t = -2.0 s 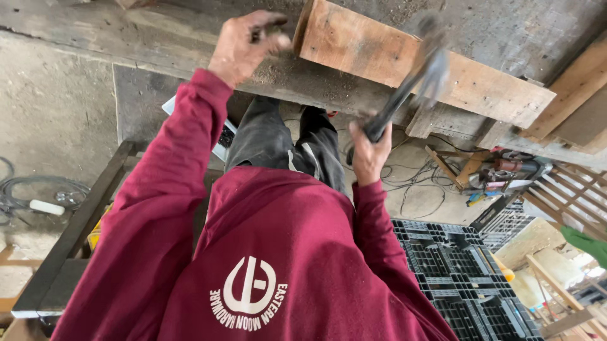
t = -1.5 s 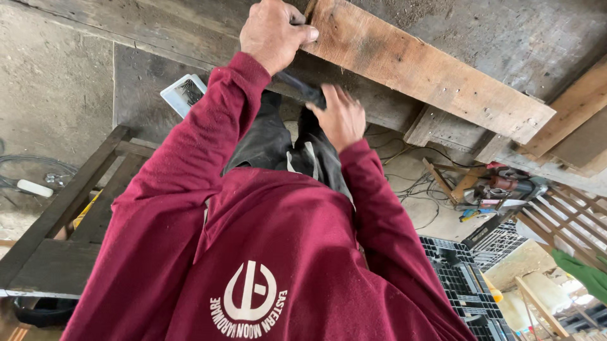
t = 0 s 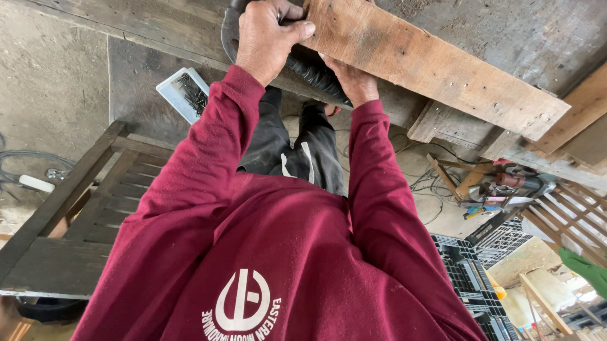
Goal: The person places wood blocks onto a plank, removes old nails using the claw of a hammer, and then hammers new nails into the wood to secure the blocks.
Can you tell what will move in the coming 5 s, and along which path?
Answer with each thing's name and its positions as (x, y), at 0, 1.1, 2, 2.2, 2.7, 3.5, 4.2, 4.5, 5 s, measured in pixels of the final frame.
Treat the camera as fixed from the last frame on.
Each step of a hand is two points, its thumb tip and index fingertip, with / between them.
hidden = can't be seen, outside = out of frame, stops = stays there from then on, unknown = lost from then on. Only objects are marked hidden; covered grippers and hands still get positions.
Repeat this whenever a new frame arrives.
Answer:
claw hammer with black grip: (292, 64) (369, 88) (399, 95) (397, 94) (388, 84) (400, 94) (427, 78) (376, 30) (369, 37)
pale wooden plank with nailed-on blocks: (432, 68) (431, 81) stops
bunch of dark nails: hidden (258, 77) (256, 61) (288, 52) (325, 36) hidden hidden (304, 44) (298, 46)
single steel nail: hidden hidden (297, 51) (330, 38) (335, 17) (351, 9) (355, 16) stops
left hand: (309, 24)/(302, 15) (246, 41)/(252, 46) (278, 52)/(273, 45) (313, 38)/(314, 32) (341, 17)/(339, 9) (349, 21)/(347, 13) (331, 36)/(307, 18) (326, 40)/(310, 27) (323, 37)/(312, 29)
right hand: (336, 62)/(331, 40) (352, 141)/(356, 135) (382, 146)/(384, 146) (379, 143)/(381, 145) (381, 141)/(383, 138) (391, 140)/(395, 137) (427, 142)/(414, 136) (408, 74)/(409, 80) (406, 70)/(409, 78)

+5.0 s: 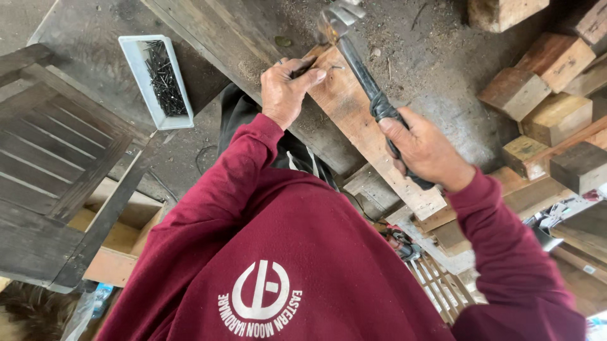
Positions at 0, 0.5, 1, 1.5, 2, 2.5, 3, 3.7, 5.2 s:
claw hammer with black grip: (369, 87) (376, 140) (385, 150) (419, 153) (474, 185) (428, 170) (382, 148) (367, 153) (354, 151)
bunch of dark nails: (300, 70) hidden hidden hidden hidden hidden hidden (326, 102) (335, 69)
single steel nail: hidden hidden hidden hidden hidden hidden hidden (318, 72) (346, 74)
left hand: (323, 72)/(315, 62) (323, 34)/(312, 51) (314, 37)/(312, 39) (313, 32)/(304, 32) (311, 28)/(302, 34) (313, 25)/(305, 31) (307, 21)/(307, 29) (337, 75)/(344, 78) (349, 83)/(353, 69)
right hand: (386, 122)/(383, 129) (357, 179)/(357, 177) (367, 184)/(362, 177) (391, 187)/(381, 180) (406, 208)/(398, 189) (381, 190)/(382, 182) (357, 176)/(357, 174) (342, 174)/(336, 176) (326, 181)/(323, 185)

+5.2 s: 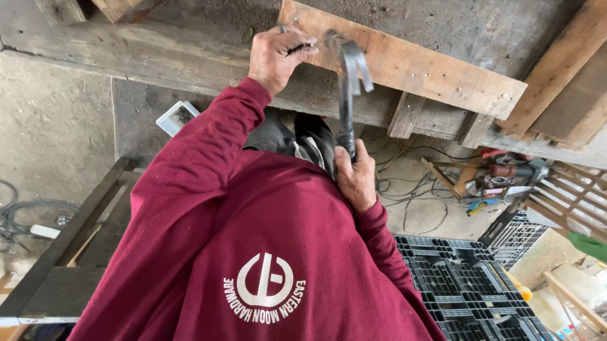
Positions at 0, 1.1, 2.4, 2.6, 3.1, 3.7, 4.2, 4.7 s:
claw hammer with black grip: (346, 109) (527, 234) (430, 90) (438, 165) (316, 123) (299, 81) stops
pale wooden plank with nailed-on blocks: (403, 64) (403, 64) (403, 64) (403, 64) (403, 64) (417, 59) (414, 32) outside
single steel nail: (296, 18) (296, 18) hidden hidden hidden (321, 7) outside hidden
single steel nail: (313, 46) (306, 43) (306, 43) (306, 43) (306, 43) (307, 30) outside hidden
left hand: (315, 53)/(312, 38) outside outside outside outside (375, 67)/(365, 86) (428, 47)/(423, 50) outside
right hand: (339, 149)/(342, 153) (402, 189)/(402, 156) (394, 143)/(382, 143) (364, 155)/(366, 139) (332, 155)/(346, 150) (399, 109)/(417, 86) (471, 107)/(514, 43) outside

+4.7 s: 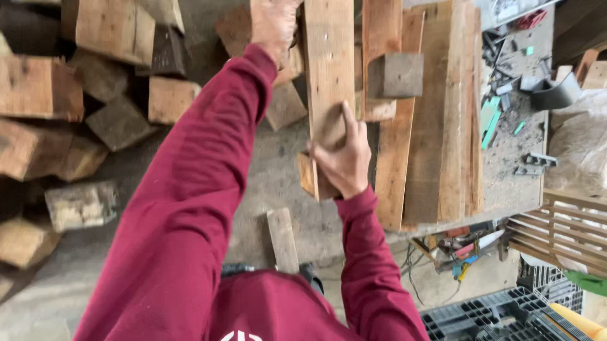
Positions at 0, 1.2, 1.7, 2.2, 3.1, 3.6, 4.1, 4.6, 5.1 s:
pale wooden plank with nailed-on blocks: (330, 62) (318, 64) (318, 64) (318, 64) hidden hidden hidden hidden hidden
dark reddish-brown wood block: (235, 30) (235, 30) (212, 43) (198, 63) (160, 239) (164, 233) (153, 237) stops
orange wood block with black mark: (290, 63) (290, 63) (248, 76) (241, 98) (146, 247) (146, 247) (192, 235) (262, 237) (269, 231)
grey-brown wood block: (284, 105) (284, 105) (269, 118) (276, 145) (240, 208) (238, 203) (260, 208) (348, 211) (365, 205)
left hand: (306, 4)/(303, 14) (241, 19)/(233, 26) (198, 27)/(192, 31) (176, 41)/(170, 45) (153, 280)/(114, 234) (142, 274)/(111, 233) (197, 256)/(178, 215) (268, 265)/(251, 224) (211, 265)/(188, 251)
right hand: (306, 147)/(349, 106) (258, 131)/(272, 100) (249, 127)/(287, 100) (249, 159)/(286, 128) (223, 243)/(209, 195) (196, 257)/(180, 211) (250, 244)/(242, 204) (349, 239)/(351, 203) (274, 272)/(268, 238)

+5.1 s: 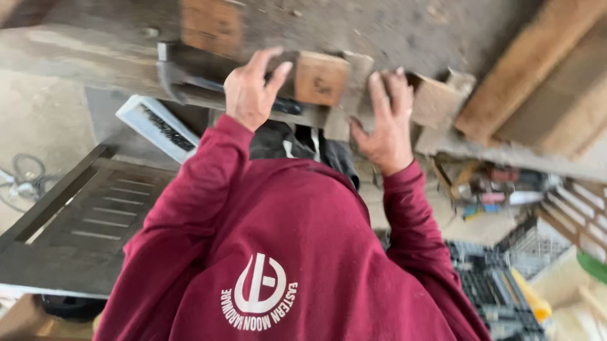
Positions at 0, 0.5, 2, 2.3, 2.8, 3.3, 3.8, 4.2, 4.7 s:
claw hammer with black grip: (214, 86) (206, 82) (188, 56) stops
dark reddish-brown wood block: (212, 26) (229, 26) (250, 69) (241, 59) (264, 61) stops
orange wood block with black mark: (321, 79) (321, 79) (321, 79) (321, 79) (321, 79) (341, 74) (354, 89) (364, 102) (364, 102)
grey-brown wood block: (433, 101) (433, 101) (433, 101) (433, 101) (433, 101) (449, 103) (466, 111) stops
orange-brown wooden plank: (526, 66) (526, 66) (526, 66) (526, 66) (526, 66) (526, 66) (526, 66) (598, 99) outside
left hand: (294, 73)/(276, 44) (178, 81)/(182, 65) (218, 94)/(211, 31) (221, 94)/(194, 17) (382, 128)/(388, 66) (354, 110)/(353, 52) (355, 121)/(353, 61) (488, 124)/(480, 122) (558, 111)/(553, 115)
right hand: (351, 118)/(376, 72) (214, 57)/outside (241, 94)/(262, 40) (246, 91)/(269, 37) (449, 131)/(510, 120) (435, 117)/(498, 101) (441, 120)/(506, 105) (535, 125)/(588, 127) (591, 151)/(589, 147)

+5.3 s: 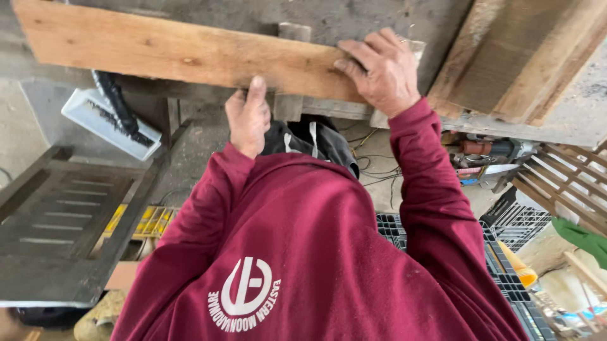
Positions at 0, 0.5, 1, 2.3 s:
orange-brown wooden plank: (204, 55) (239, 42) (236, 46) (251, 52)
left hand: (260, 78)/(261, 100) (305, 88)/(289, 81) (370, 107)/(386, 49) (371, 104)/(382, 48)
right hand: (336, 65)/(345, 44) (434, 65)/(455, 28) (373, 101)/(419, 55) (377, 99)/(418, 53)

